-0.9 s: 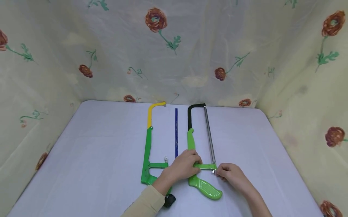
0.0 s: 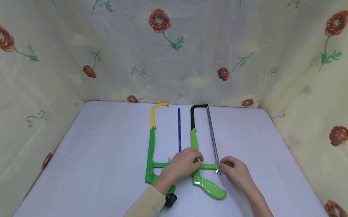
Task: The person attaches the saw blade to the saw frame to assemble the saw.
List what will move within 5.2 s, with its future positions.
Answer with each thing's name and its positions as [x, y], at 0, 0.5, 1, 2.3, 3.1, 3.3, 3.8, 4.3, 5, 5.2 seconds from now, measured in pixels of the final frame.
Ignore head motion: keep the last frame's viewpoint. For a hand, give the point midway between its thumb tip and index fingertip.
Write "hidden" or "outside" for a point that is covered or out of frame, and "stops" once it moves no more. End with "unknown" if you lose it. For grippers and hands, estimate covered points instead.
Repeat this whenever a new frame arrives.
blue saw blade: [179, 134] [179, 134] [179, 134] [179, 134] [179, 134] [179, 134] [179, 135] [173, 133] [168, 134] [170, 134]
left hand: [207, 159] [199, 157] [187, 150] [170, 151] [171, 155] [172, 155] [171, 160] stops
right hand: [223, 160] [217, 155] [212, 152] [195, 150] [188, 148] [187, 147] [185, 150] [188, 152] [186, 150] [186, 148]

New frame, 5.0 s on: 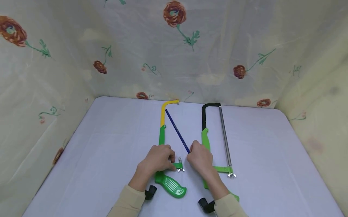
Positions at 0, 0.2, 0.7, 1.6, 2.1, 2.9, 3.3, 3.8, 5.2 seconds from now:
right hand: [197, 151] [197, 149] [194, 143] [192, 142] [191, 141] [189, 142] [187, 143] [185, 144] [186, 145]

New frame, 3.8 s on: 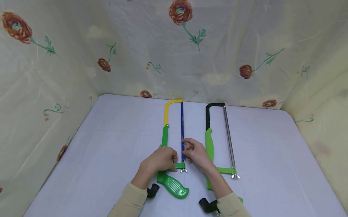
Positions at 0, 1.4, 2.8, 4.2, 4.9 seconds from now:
right hand: [188, 144] [189, 145] [192, 158] [190, 170] [193, 168]

